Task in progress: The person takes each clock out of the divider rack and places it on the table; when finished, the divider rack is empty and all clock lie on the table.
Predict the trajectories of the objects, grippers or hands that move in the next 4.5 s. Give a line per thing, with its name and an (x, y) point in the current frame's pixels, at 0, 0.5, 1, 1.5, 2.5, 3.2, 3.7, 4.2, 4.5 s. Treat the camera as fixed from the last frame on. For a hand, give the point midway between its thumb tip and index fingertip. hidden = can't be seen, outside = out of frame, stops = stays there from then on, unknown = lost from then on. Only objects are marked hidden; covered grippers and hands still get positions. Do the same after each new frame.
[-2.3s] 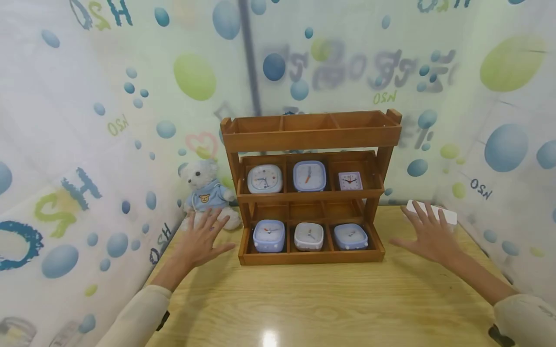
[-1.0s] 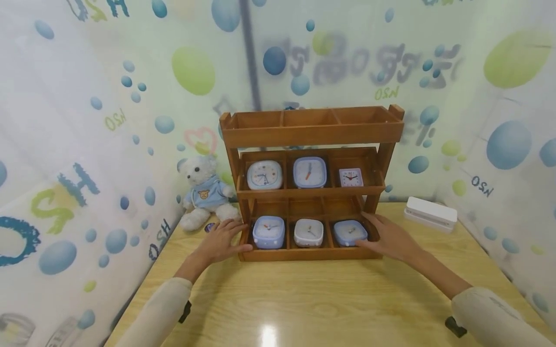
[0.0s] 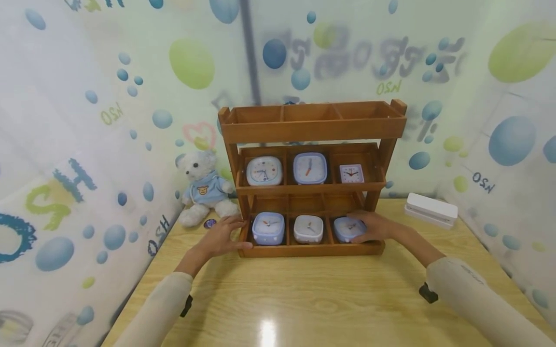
blue alarm clock: (349, 228) (348, 228) (348, 227) (352, 224) (406, 224) (395, 224) stops
right hand: (345, 229) (341, 229) (337, 228) (341, 225) (396, 225) (387, 226) (387, 225) (374, 225) (359, 227)

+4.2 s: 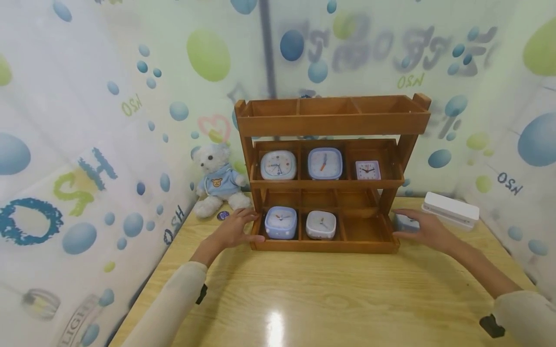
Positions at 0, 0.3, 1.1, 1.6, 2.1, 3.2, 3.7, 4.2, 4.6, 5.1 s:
white alarm clock: (321, 225) (321, 225) (321, 225) (321, 225) (320, 224) (322, 220) (353, 218) (396, 214) (425, 213) (456, 216)
right hand: (389, 224) (373, 225) (337, 218) (320, 222) (314, 226) (315, 223) (347, 223) (389, 221) (418, 218) (448, 220)

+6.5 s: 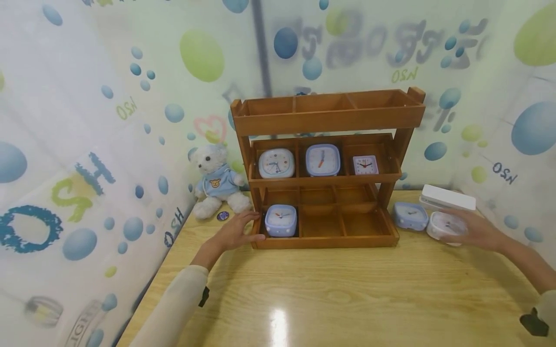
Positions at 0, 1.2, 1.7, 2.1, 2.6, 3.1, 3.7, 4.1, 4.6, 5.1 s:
blue polka-dot alarm clock: (281, 220) (281, 220) (281, 220) (281, 220) (281, 220) (281, 220) (280, 219) (284, 215) (306, 217) (336, 219)
right hand: (436, 227) (384, 222) (358, 218) (335, 216) (306, 212) (279, 215) (270, 221) (275, 217) (295, 220) (326, 222)

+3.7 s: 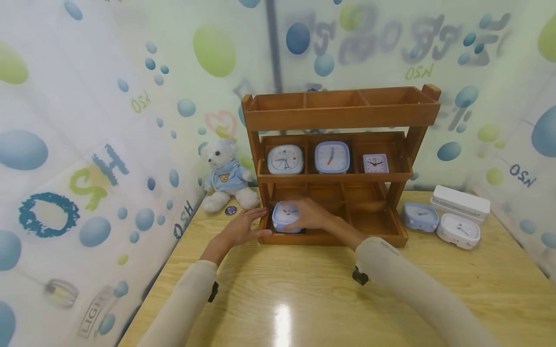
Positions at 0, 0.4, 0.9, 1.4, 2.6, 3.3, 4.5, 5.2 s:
blue polka-dot alarm clock: (288, 216) (292, 212) (314, 215) (344, 217) (430, 222) (431, 238) (435, 240) (435, 240)
right hand: (277, 217) (282, 214) (303, 217) (333, 220) (417, 223) (420, 237) (415, 215) (399, 188)

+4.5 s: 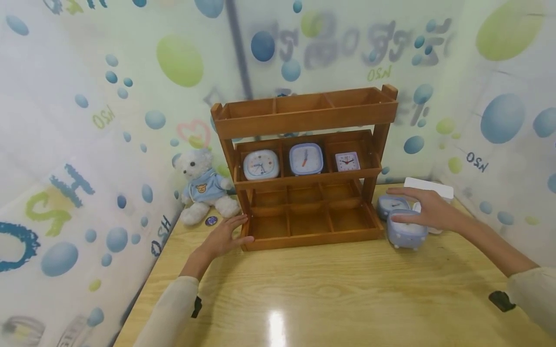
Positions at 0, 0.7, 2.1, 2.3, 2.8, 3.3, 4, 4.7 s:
small square lilac clock: (347, 162) (347, 162) (347, 162) (347, 163) (347, 161) (348, 160) (361, 155) (401, 169)
right hand: (387, 208) (370, 184) (341, 159) (341, 161) (343, 158) (346, 155) (361, 149) (402, 163)

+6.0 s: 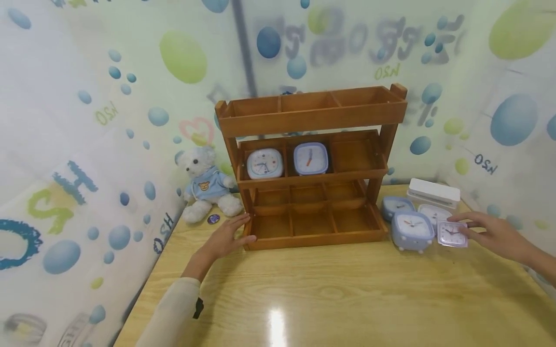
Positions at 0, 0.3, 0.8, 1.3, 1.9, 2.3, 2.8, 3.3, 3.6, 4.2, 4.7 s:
small square lilac clock: (453, 234) (452, 245) (450, 250) (444, 255) stops
right hand: (451, 226) (448, 237) (443, 241) (447, 235) (416, 201) (388, 183) (350, 160) (320, 152) (311, 152) (305, 156) (306, 154)

